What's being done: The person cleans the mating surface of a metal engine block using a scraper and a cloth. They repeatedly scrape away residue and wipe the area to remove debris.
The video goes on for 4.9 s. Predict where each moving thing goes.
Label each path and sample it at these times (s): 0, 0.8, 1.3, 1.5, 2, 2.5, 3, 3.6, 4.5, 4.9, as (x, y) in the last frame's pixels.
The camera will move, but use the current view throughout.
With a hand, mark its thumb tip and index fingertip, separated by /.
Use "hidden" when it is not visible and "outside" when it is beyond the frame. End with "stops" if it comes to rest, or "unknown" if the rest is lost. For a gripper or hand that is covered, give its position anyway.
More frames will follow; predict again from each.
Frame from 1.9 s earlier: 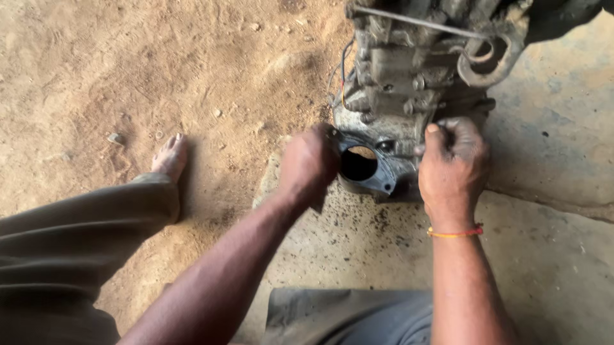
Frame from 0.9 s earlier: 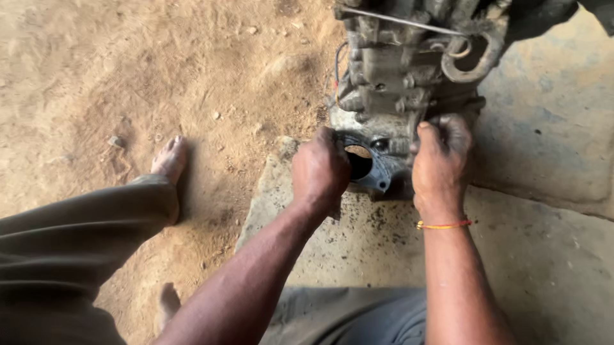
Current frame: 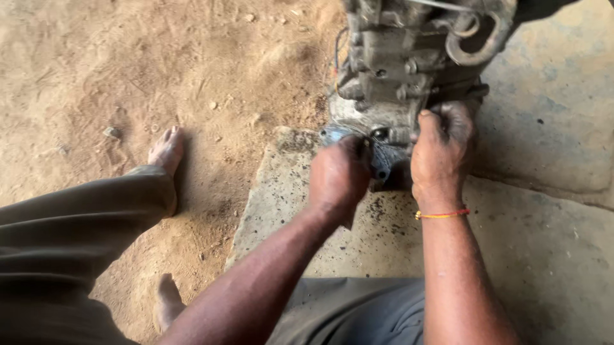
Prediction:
flat metal scraper blade: (350, 217) (315, 203) (323, 198) (327, 197) (343, 206) (330, 180) (316, 149) (310, 154) (406, 169) (407, 167)
left hand: (363, 145)/(365, 151) (336, 143)/(336, 127) (334, 132)/(332, 136) (339, 134)/(338, 139) (354, 141)/(355, 144) (377, 157)/(382, 157) (299, 116)/(297, 118) (274, 113)/(278, 118) (371, 206)/(362, 146) (358, 209)/(360, 152)
right hand: (423, 111)/(424, 118) (428, 114)/(434, 118) (428, 109)/(429, 116) (429, 109)/(428, 116) (427, 109)/(426, 114) (425, 112)/(425, 116) (393, 119)/(392, 128) (329, 179)/(329, 192) (411, 177)/(403, 181) (408, 172)/(395, 180)

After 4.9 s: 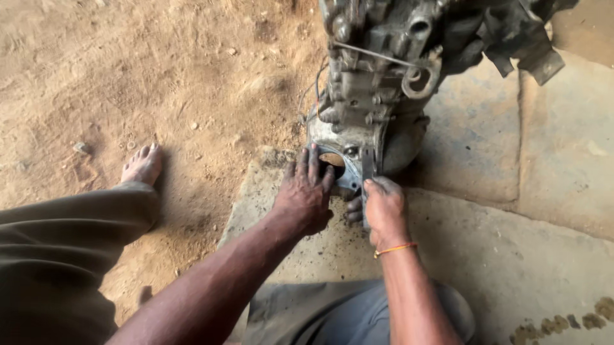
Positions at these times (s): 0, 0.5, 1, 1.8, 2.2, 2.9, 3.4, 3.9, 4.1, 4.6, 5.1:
flat metal scraper blade: (367, 177) (366, 174) (369, 163) (373, 161) (371, 161) (365, 160) (370, 157) (370, 153) (371, 158) (367, 173) (375, 189)
left hand: (329, 212)/(330, 165) (316, 201)/(330, 166) (321, 207)/(325, 170) (324, 204)/(326, 173) (326, 200)/(329, 167) (323, 199)/(325, 169) (324, 202)/(325, 173) (327, 200)/(326, 167) (321, 197)/(325, 169) stops
right hand: (368, 182)/(359, 188) (368, 173)/(362, 178) (369, 169)/(361, 175) (372, 166)/(366, 173) (368, 165)/(363, 171) (363, 171)/(358, 180) (365, 166)/(359, 173) (369, 163)/(365, 172) (371, 162)/(367, 167) (363, 178)/(367, 169) (386, 181)/(383, 171)

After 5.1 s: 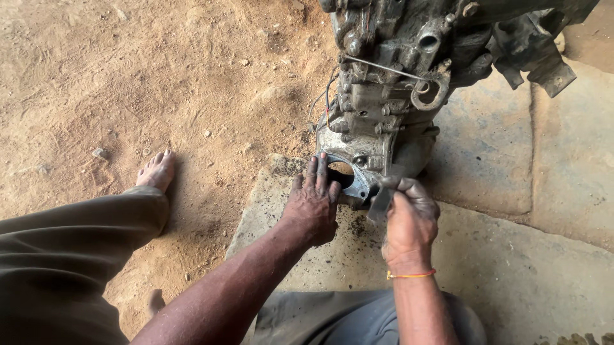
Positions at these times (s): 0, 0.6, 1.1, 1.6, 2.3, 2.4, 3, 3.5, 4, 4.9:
flat metal scraper blade: (382, 200) (373, 181) (370, 174) (375, 165) (374, 160) (375, 161) (376, 160) (363, 183) (360, 195) (346, 195)
left hand: (324, 208)/(334, 179) (358, 200)/(325, 153) (354, 209)/(326, 159) (345, 211)/(327, 159) (340, 213)/(327, 159) (341, 214)/(327, 159) (337, 213)/(324, 160) (337, 211)/(328, 157) (335, 213)/(330, 162) (330, 212)/(329, 163)
right hand: (393, 192)/(390, 182) (370, 201)/(378, 169) (372, 186)/(376, 161) (375, 174)/(378, 154) (367, 172)/(372, 161) (371, 168)/(371, 163) (370, 167)/(367, 162) (366, 162)/(363, 165) (369, 160)/(367, 162) (357, 160)/(354, 161)

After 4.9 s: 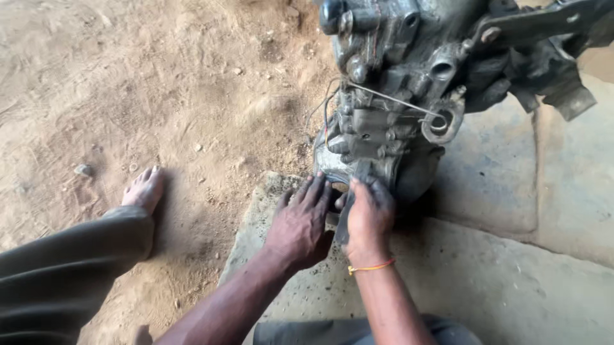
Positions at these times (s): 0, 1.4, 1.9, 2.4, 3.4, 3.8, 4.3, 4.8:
flat metal scraper blade: (345, 213) (334, 158) (345, 139) (346, 140) (352, 134) (353, 146) (341, 150) (356, 147)
left hand: (328, 230)/(326, 178) (319, 182)/(307, 185) (323, 150)/(325, 140) (320, 150)/(320, 142) (325, 155)/(326, 137) (329, 152)/(323, 148) (332, 157)/(317, 173) (337, 156)/(324, 160)
right hand: (356, 175)/(353, 177) (331, 158)/(320, 159) (441, 159)/(434, 157) (416, 161)/(410, 159) (402, 163)/(396, 162) (391, 166)/(385, 166) (358, 168)/(352, 166) (405, 160)/(423, 149)

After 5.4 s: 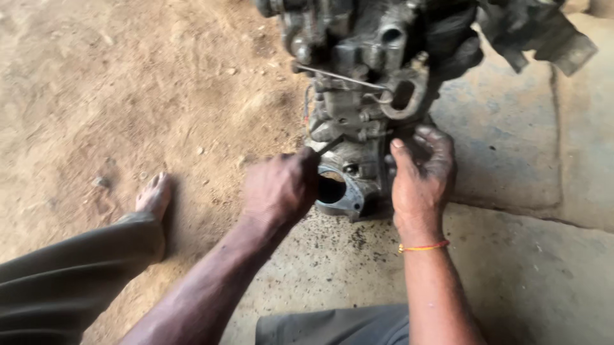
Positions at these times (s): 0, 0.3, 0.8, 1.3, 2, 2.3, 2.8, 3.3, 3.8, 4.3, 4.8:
flat metal scraper blade: (327, 147) (332, 147) (342, 145) (331, 138) (336, 138) (342, 135) (337, 153) (337, 154) (336, 139) (325, 144) (347, 133)
left hand: (320, 165)/(304, 169) (323, 163)/(306, 168) (323, 163)/(311, 162) (323, 153)/(310, 163) (324, 152)/(316, 149) (329, 150)/(319, 148) (331, 168)/(317, 160) (324, 165)/(310, 165) (320, 150)/(315, 147) (325, 164)/(316, 153) (330, 149)/(324, 139)
right hand: (396, 145)/(414, 132) (396, 147)/(415, 133) (394, 143)/(414, 131) (398, 147)/(417, 135) (394, 142)/(413, 130) (394, 144)/(413, 131) (396, 146)/(415, 133) (395, 144)/(415, 130) (391, 148)/(402, 140) (377, 150)/(395, 133) (374, 147)/(392, 133)

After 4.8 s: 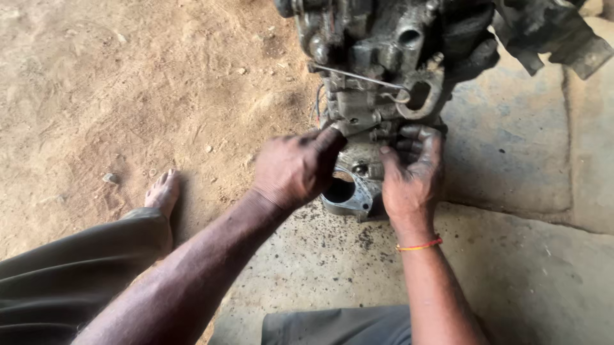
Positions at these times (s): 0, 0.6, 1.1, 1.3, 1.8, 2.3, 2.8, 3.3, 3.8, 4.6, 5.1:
flat metal scraper blade: (357, 132) (360, 132) (366, 129) (362, 138) (369, 155) (391, 147) (390, 139) (394, 137) (394, 139) (390, 148) (391, 158)
left hand: (340, 148)/(334, 137) (345, 148)/(338, 141) (337, 151)/(342, 130) (341, 149)/(350, 125) (349, 194)/(351, 163) (358, 219)/(349, 188) (361, 239)/(352, 187) (355, 225)/(351, 206) (350, 229)/(350, 200) (350, 228)/(351, 197) (352, 222)/(352, 203)
right hand: (383, 146)/(402, 133) (384, 151)/(403, 136) (384, 149)/(402, 133) (388, 150)/(406, 134) (362, 175)/(358, 168) (386, 153)/(395, 173) (385, 149)/(396, 162) (390, 148)/(405, 158) (390, 150)/(405, 148) (383, 155)/(392, 166) (382, 166)/(386, 177)

